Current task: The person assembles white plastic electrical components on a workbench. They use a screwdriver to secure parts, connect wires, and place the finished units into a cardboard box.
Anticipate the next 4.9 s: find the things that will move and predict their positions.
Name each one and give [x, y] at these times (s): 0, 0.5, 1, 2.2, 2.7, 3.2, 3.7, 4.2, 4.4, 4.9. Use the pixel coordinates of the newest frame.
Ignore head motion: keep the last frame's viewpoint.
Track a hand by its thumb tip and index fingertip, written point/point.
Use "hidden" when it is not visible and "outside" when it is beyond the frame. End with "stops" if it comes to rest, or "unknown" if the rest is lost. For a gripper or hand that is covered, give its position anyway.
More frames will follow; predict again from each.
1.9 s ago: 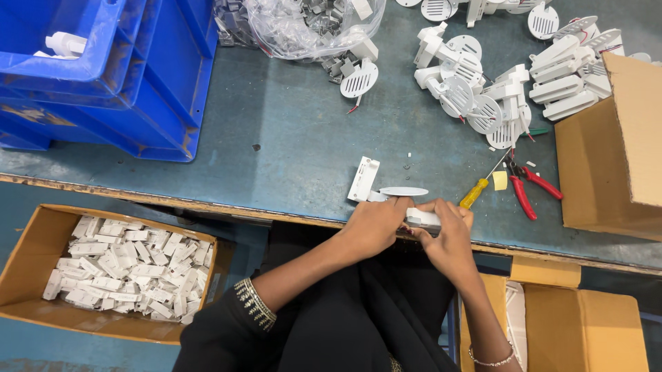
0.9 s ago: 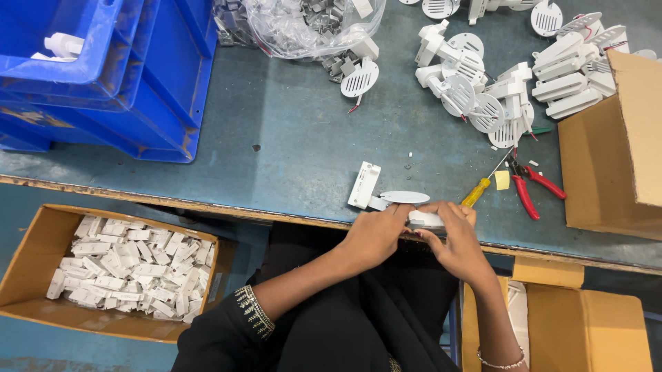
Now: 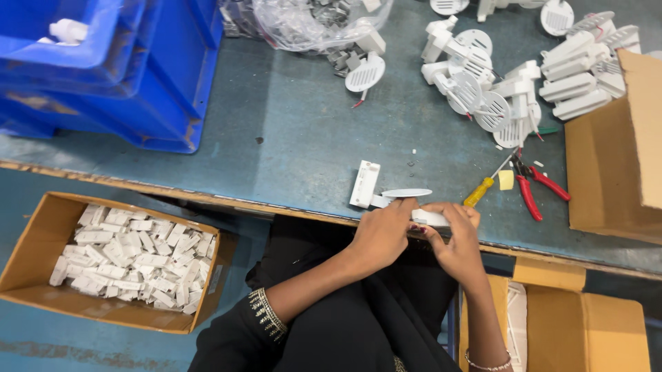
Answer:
white track adapter with round vented disc: [380, 192] [380, 186] outside hidden hidden hidden hidden hidden hidden hidden
white track adapter with round vented disc: [366, 63] [366, 63] [366, 63] [366, 63] [364, 72] [388, 110] [394, 134] stops
left hand: [407, 227]/[410, 209] [394, 217]/[400, 202] outside [368, 109]/[368, 103] [321, 75]/[325, 68] [414, 122]/[418, 105] [423, 167]/[424, 167] [417, 171]/[420, 168] stops
right hand: [424, 229]/[428, 211] [488, 225]/[480, 220] [459, 203]/[448, 204] [448, 203]/[441, 206] [451, 205]/[444, 210] [449, 208]/[444, 212] [436, 184]/[438, 173] [435, 174]/[432, 169] [427, 177]/[425, 169] [425, 179]/[429, 170]

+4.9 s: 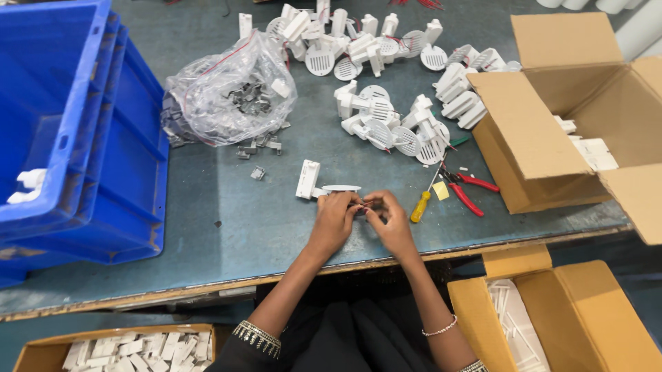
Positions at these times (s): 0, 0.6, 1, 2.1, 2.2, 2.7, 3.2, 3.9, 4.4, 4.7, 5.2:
right hand: [366, 210]/[366, 202] [369, 208]/[370, 204] [374, 206]/[375, 202] [371, 206]/[372, 207] [370, 207]/[372, 207] [370, 208]/[371, 208] [369, 210]/[371, 210] [366, 211]/[369, 211] [488, 167]/[492, 162] [579, 140]/[578, 123] [565, 157]/[568, 145]

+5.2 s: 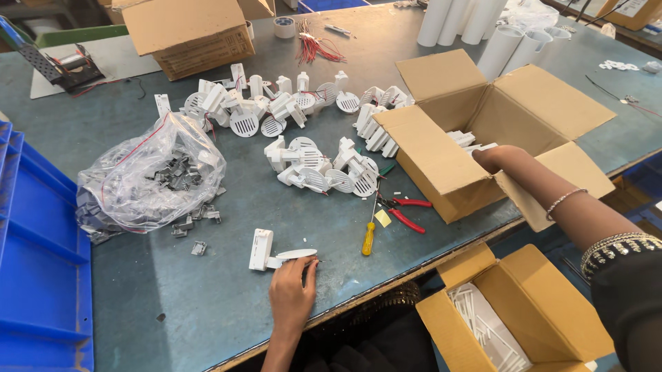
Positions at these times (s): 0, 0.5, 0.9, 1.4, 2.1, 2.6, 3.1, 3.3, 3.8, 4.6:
white track adapter with round vented disc: [274, 255] [275, 256] [273, 257] [272, 256] [273, 255] [270, 262] [268, 272] stops
white rectangular LED driver: hidden hidden hidden hidden hidden [400, 251] [343, 277] [335, 290] stops
yellow-handled screwdriver: [370, 228] [370, 228] [370, 228] [370, 228] [370, 228] [370, 228] [370, 228] [370, 228] [367, 236] [408, 268]
left hand: [315, 264]/[312, 258] [315, 264]/[311, 259] [313, 265]/[310, 260] [313, 264]/[310, 259] [314, 265]/[312, 259] [312, 271]/[309, 266] [308, 286]/[304, 283] [307, 287]/[304, 283] [309, 294]/[306, 285] [313, 298]/[309, 292]
right hand: [479, 173]/[479, 163] [492, 166]/[493, 160] [494, 167]/[494, 162] [496, 167]/[498, 163] [493, 160]/[488, 152] [417, 265]/[408, 237] [356, 289]/[342, 268] [351, 299]/[335, 277] [374, 236]/[361, 231] [435, 247]/[424, 279]

